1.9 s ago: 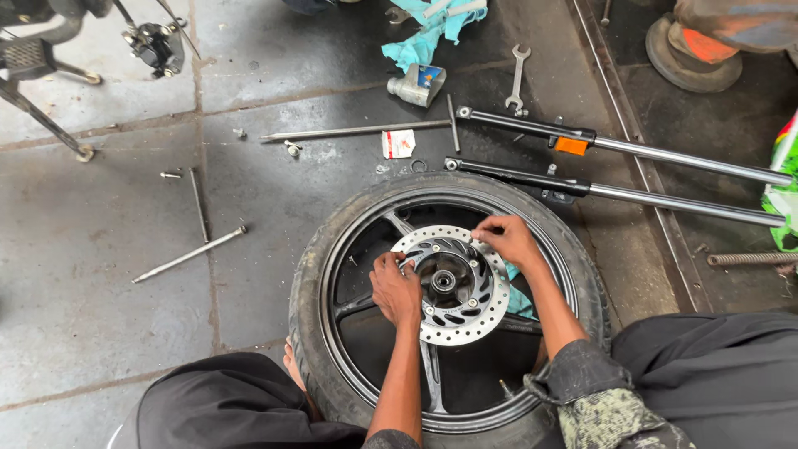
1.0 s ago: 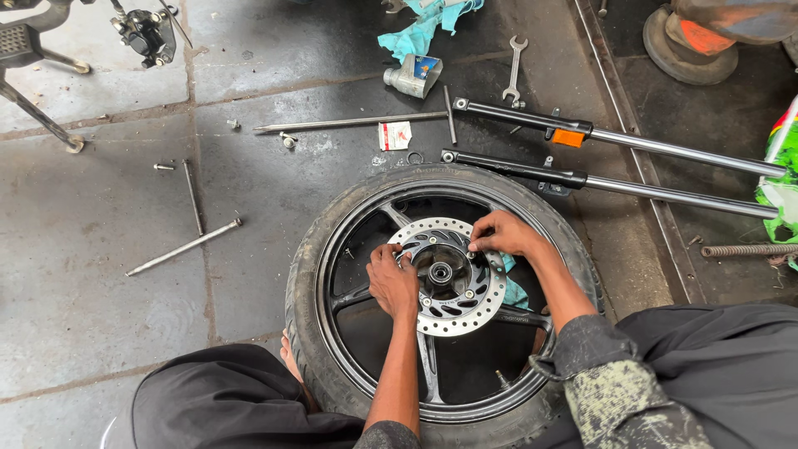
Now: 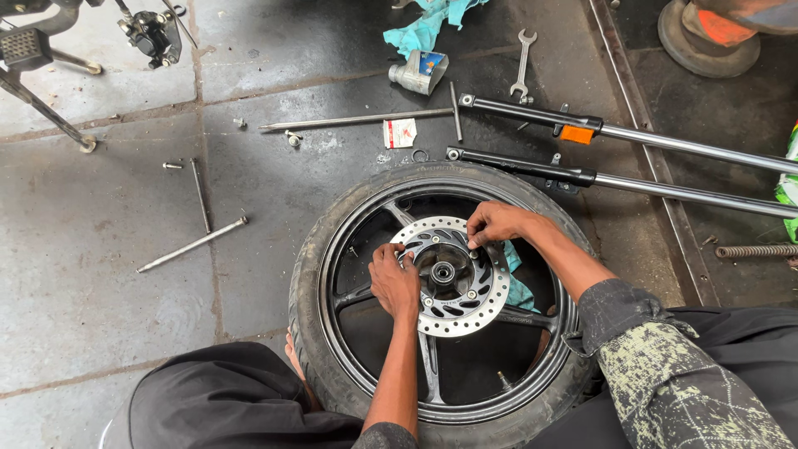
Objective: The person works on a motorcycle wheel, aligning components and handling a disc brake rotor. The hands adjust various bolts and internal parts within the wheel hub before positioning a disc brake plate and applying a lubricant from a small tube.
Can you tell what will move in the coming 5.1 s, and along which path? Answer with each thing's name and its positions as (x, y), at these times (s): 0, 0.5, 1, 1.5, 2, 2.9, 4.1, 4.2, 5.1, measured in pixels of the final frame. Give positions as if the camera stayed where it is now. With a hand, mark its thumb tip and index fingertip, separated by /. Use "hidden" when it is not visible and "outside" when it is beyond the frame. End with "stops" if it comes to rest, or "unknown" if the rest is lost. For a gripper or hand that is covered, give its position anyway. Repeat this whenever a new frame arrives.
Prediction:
right hand: (471, 250)/(472, 245) (482, 257)/(482, 251) (476, 254)/(474, 248) (474, 255)/(470, 250) (469, 256)/(470, 251) (472, 255)/(475, 251) (478, 253)/(487, 245) (478, 253)/(487, 243) (474, 259)/(494, 248)

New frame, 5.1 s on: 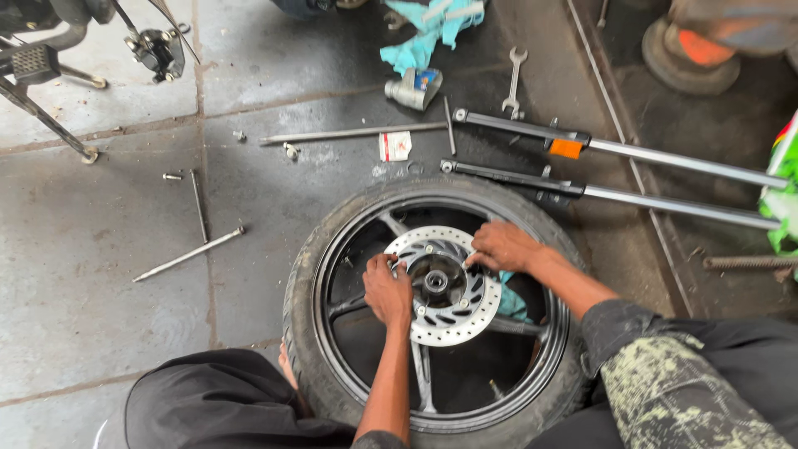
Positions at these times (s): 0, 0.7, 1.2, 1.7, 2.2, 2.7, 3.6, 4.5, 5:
left hand: (403, 265)/(394, 261) (407, 266)/(396, 262) (408, 264)/(397, 263) (409, 262)/(397, 261) (409, 264)/(398, 262) (448, 265)/(425, 248) (436, 263)/(420, 245) (410, 267)/(402, 239) (409, 270)/(402, 238)
right hand: (467, 266)/(487, 255) (468, 269)/(492, 254) (461, 272)/(489, 251) (458, 265)/(485, 255) (459, 264)/(485, 254) (462, 269)/(489, 254) (469, 262)/(488, 250) (474, 254)/(488, 252) (482, 253)/(486, 252)

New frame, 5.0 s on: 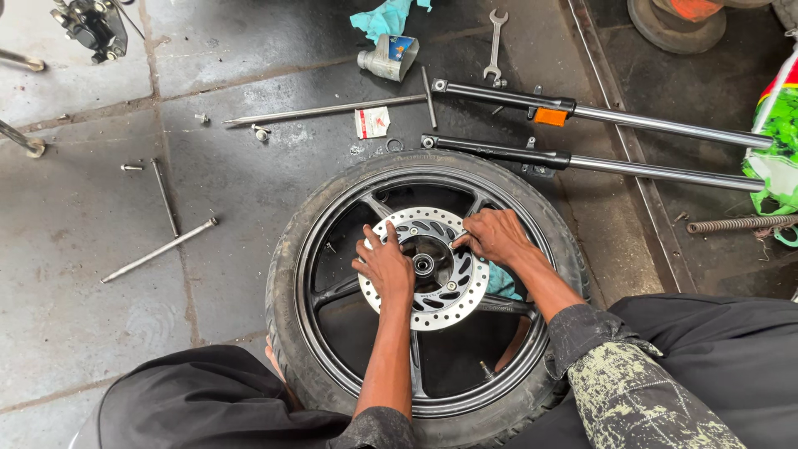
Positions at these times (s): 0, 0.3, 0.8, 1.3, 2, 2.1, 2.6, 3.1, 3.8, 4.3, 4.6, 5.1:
metal hex key: (460, 236) (462, 237) (463, 233) (480, 215) (433, 229) (430, 229) (430, 223) (425, 219) (427, 215) (425, 223) (422, 228) (414, 224)
left hand: (396, 256)/(387, 223) (396, 258)/(388, 224) (396, 254)/(388, 225) (407, 252)/(397, 225) (409, 254)/(407, 225) (411, 254)/(413, 223) (408, 252)/(416, 220) (409, 248)/(418, 223) (411, 250)/(416, 227) (412, 246)/(413, 228) stops
right hand: (470, 236)/(474, 235) (465, 241)/(474, 241) (457, 244)/(475, 232) (468, 213)/(498, 217) (431, 229)/(455, 232) (433, 231)/(453, 231) (432, 228)/(445, 219) (426, 230)/(428, 218) (421, 226)/(420, 221) (420, 232)/(432, 220) (415, 241)/(437, 225) (409, 239)/(427, 227)

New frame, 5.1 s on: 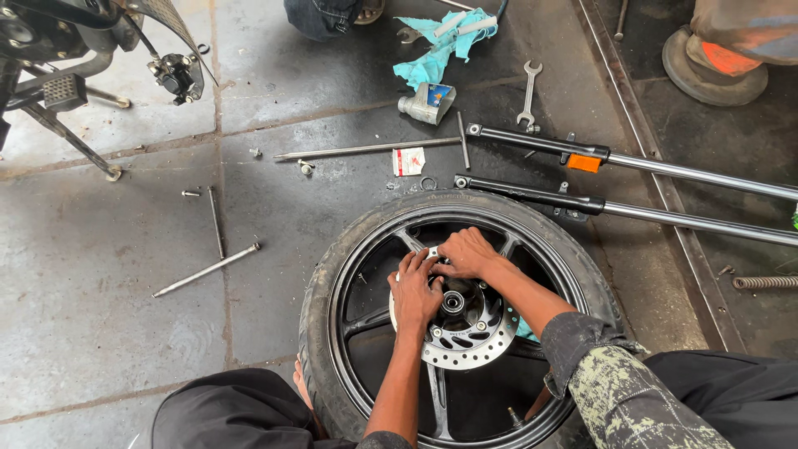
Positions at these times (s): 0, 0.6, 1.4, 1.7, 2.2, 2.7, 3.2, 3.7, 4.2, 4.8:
metal hex key: (440, 257) (447, 256) (460, 245) (464, 245) (460, 247) (460, 245) (456, 247) (454, 249) (459, 252) (459, 244)
left hand: (439, 281)/(435, 258) (458, 276)/(430, 247) (462, 264)/(457, 246) (456, 257)/(457, 244) (456, 225)/(450, 239) (449, 228)/(446, 239) (449, 229)/(445, 238) (449, 232)/(443, 241) (451, 230)/(445, 240) (451, 248)/(442, 250)
right hand: (435, 271)/(453, 261) (443, 252)/(447, 252) (460, 211)/(454, 224) (480, 205)/(468, 214) (480, 209)/(469, 220) (482, 208)/(478, 225) (485, 213)/(477, 230) (488, 220)/(478, 236) (490, 221)/(480, 237) (470, 222)/(460, 219)

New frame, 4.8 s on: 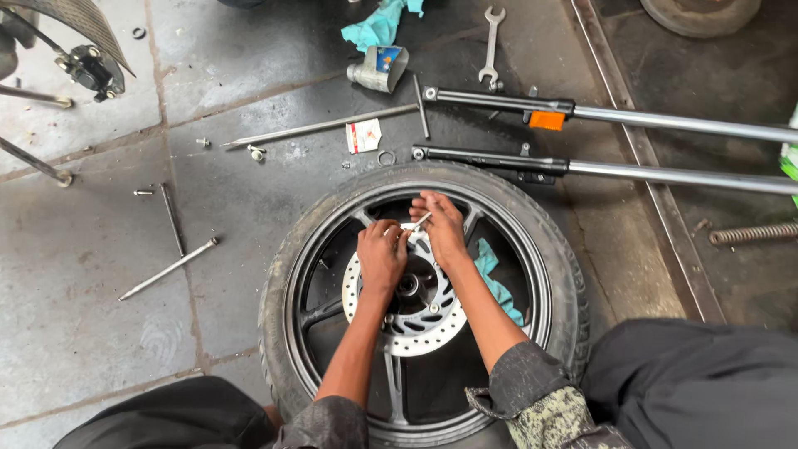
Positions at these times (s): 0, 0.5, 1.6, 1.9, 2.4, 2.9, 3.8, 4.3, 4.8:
metal hex key: (419, 223) (370, 235) (394, 247) (403, 251) (403, 250) stops
left hand: (407, 229)/(400, 231) (368, 221)/(362, 232) (384, 260)/(380, 259) (392, 262)/(385, 262) (392, 261)/(385, 264) (394, 261)/(385, 266) (395, 243)/(392, 223) (396, 242)/(392, 231) (388, 237)/(384, 232)
right hand: (432, 198)/(423, 196) (441, 227)/(446, 213) (430, 232)/(432, 229) (428, 233)/(429, 229) (433, 229)/(432, 227) (428, 212)/(420, 210) (433, 215)/(423, 218) (433, 214)/(425, 223) (431, 215)/(425, 226)

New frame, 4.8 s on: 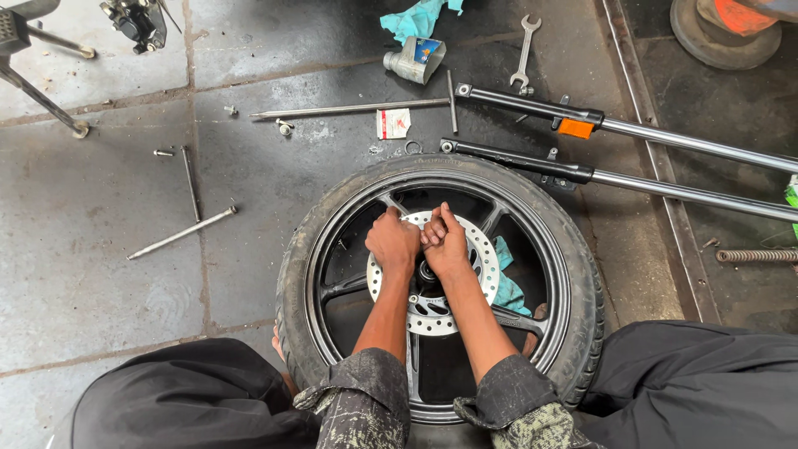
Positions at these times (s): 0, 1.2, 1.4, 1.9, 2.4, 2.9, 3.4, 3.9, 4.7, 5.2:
left hand: (402, 223)/(397, 218) (400, 226)/(394, 218) (398, 225)/(394, 219) (396, 224)/(396, 222) (391, 222)/(395, 218) (396, 217)/(398, 214) (406, 228)/(404, 228) (363, 275)/(362, 277) (345, 296)/(340, 287) (342, 298)/(337, 292)
right hand: (445, 205)/(438, 215) (413, 228)/(422, 236) (414, 229)/(420, 236) (411, 230)/(421, 243) (413, 246)/(424, 240) (408, 253)/(424, 244) (413, 255)/(428, 246) (397, 262)/(420, 255) (395, 256)/(415, 246) (395, 256)/(413, 246)

